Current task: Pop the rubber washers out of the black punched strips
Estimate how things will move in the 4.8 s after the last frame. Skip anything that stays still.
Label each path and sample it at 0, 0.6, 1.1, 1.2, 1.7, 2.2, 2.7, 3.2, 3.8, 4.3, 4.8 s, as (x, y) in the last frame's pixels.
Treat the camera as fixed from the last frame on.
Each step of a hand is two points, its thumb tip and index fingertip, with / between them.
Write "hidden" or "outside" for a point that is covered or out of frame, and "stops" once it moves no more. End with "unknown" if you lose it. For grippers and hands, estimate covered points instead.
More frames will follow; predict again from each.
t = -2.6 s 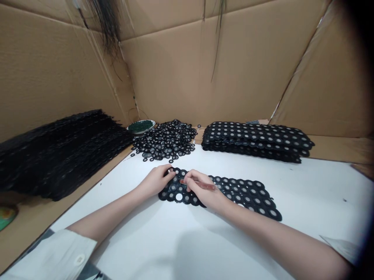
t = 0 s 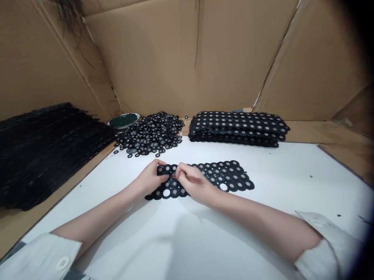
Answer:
black punched rubber strip: (200, 178) (198, 178) (198, 177) (198, 177) (194, 177) (194, 177) (195, 177) (193, 176) (196, 175) (194, 175) (193, 176)
red pen-like tool: (187, 178) (194, 175) (186, 190) (189, 181) (192, 169) (198, 164) (195, 170) (198, 172) (189, 180) (195, 178) (196, 178)
left hand: (169, 176)/(167, 167) (166, 173)/(167, 161) (168, 185)/(168, 174) (170, 182)/(168, 173) (172, 169)/(171, 169) (171, 166)/(169, 168) (172, 176)/(170, 163) (166, 171)/(166, 169) (168, 180)/(171, 170) (168, 176)/(168, 174) (168, 192)/(169, 176)
right hand: (181, 175)/(178, 180) (184, 175)/(181, 179) (178, 183)/(176, 190) (181, 177)/(178, 184) (186, 165)/(182, 166) (188, 164)/(187, 161) (187, 167)/(185, 166) (188, 168)/(187, 167) (181, 176)/(178, 174) (186, 178)/(184, 176) (186, 179)/(185, 176)

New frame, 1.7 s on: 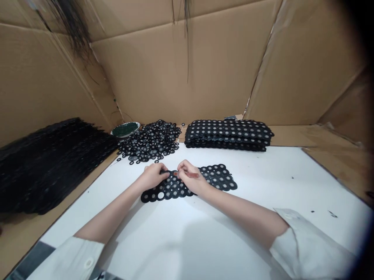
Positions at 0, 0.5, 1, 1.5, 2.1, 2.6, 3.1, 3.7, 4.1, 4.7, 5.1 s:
black punched rubber strip: (189, 181) (189, 181) (190, 181) (188, 180) (191, 179) (189, 180) (188, 180) (186, 180) (186, 179) (178, 180) (179, 178)
red pen-like tool: (187, 174) (192, 170) (189, 175) (192, 177) (184, 184) (189, 182) (190, 182) (190, 183) (183, 192) (188, 173) (181, 173)
left hand: (170, 174)/(169, 174) (169, 172)/(166, 174) (169, 180)/(168, 169) (165, 176)/(164, 174) (166, 184)/(168, 175) (165, 181)/(166, 179) (165, 195)/(166, 181) (165, 194)/(166, 180) (165, 199)/(165, 188) (165, 171)/(165, 172) (166, 171)/(164, 175)
right hand: (181, 171)/(178, 172) (183, 170)/(182, 167) (182, 173)/(180, 172) (183, 173)/(182, 172) (177, 180)/(174, 179) (181, 182)/(179, 180) (181, 183)/(180, 181) (181, 184)/(179, 182) (177, 190)/(174, 190) (176, 170)/(177, 172) (177, 173)/(176, 172)

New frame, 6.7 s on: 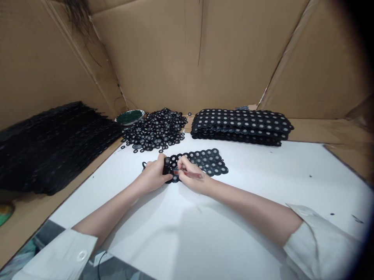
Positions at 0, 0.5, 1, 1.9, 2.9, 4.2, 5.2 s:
black punched rubber strip: (182, 166) (182, 167) (180, 167) (177, 167) (175, 175) stops
red pen-like tool: (189, 174) (196, 167) (192, 173) (185, 182) (191, 165) (188, 174) (191, 173)
left hand: (171, 172)/(169, 163) (168, 171)/(165, 167) (171, 180)/(164, 171) (164, 181)/(160, 172) (169, 162)/(168, 165) (168, 172)/(165, 172) (169, 177)/(168, 163)
right hand: (181, 173)/(181, 170) (184, 170)/(184, 166) (183, 176)/(182, 173) (175, 181)/(176, 179) (182, 160)/(183, 171) (178, 169)/(183, 177) (179, 172)/(184, 179)

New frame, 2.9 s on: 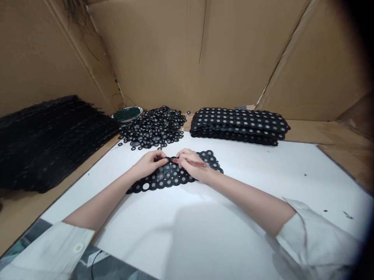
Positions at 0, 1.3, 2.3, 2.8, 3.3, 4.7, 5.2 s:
red pen-like tool: (191, 163) (187, 172) (190, 171) (192, 172) (189, 177) (196, 164) (192, 176)
left hand: (168, 160)/(166, 162) (167, 170)/(164, 169) (168, 175)/(167, 160) (165, 181)/(161, 178) (167, 181)/(161, 180) (168, 161)/(168, 164) (170, 172)/(172, 161)
right hand: (182, 158)/(182, 168) (178, 166)/(182, 174) (178, 170)/(183, 176) (178, 173)/(181, 183) (178, 175)/(181, 180) (183, 163)/(186, 171) (179, 170)/(182, 175)

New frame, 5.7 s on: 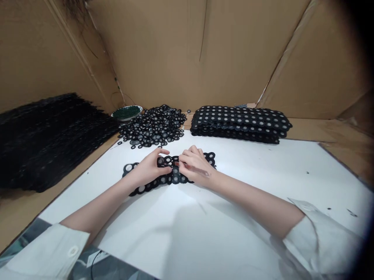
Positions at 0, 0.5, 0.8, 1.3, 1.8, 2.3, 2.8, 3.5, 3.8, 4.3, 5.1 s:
black punched rubber strip: (169, 171) (170, 173) (169, 173) (170, 173) (170, 169) (171, 168) (171, 168) (160, 180) (161, 179) (162, 179) (162, 183)
red pen-like tool: (193, 169) (196, 167) (196, 170) (193, 177) (197, 165) (196, 171) (194, 174) (199, 159) (196, 163) (192, 165) (195, 167)
left hand: (173, 168)/(171, 155) (171, 179)/(162, 174) (171, 176)/(165, 175) (172, 175)/(169, 176) (169, 174)/(168, 170) (169, 174)/(170, 162) (170, 175)/(170, 161) (168, 171)/(166, 170) (171, 161)/(170, 164) (172, 167)/(169, 167) (172, 173)/(171, 159)
right hand: (180, 165)/(184, 170) (182, 166)/(187, 175) (182, 170)/(186, 178) (180, 172)/(183, 177) (181, 166)/(185, 175) (183, 170)/(184, 179) (180, 172)/(186, 180) (186, 157)/(188, 169) (183, 159)/(185, 169) (180, 161)/(184, 169) (180, 165)/(185, 174)

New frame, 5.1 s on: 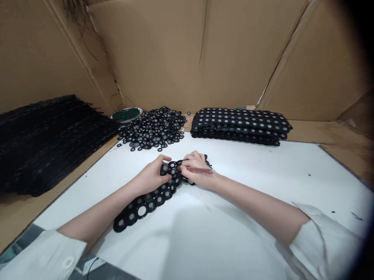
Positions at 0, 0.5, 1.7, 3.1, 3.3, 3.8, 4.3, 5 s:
black punched rubber strip: (162, 186) (160, 180) (159, 174) (161, 174) (161, 178) (158, 173) (158, 177) (156, 172)
left hand: (172, 175)/(172, 162) (163, 174)/(163, 175) (168, 175)/(167, 161) (173, 175)/(168, 177) (175, 178)/(170, 180) (172, 168)/(170, 168) (175, 169)/(174, 171) (167, 161)/(165, 156)
right hand: (180, 167)/(185, 177) (182, 172)/(187, 183) (182, 169)/(183, 178) (179, 171)/(184, 178) (179, 170)/(182, 177) (183, 165)/(184, 174) (179, 165)/(183, 173) (180, 161)/(181, 169)

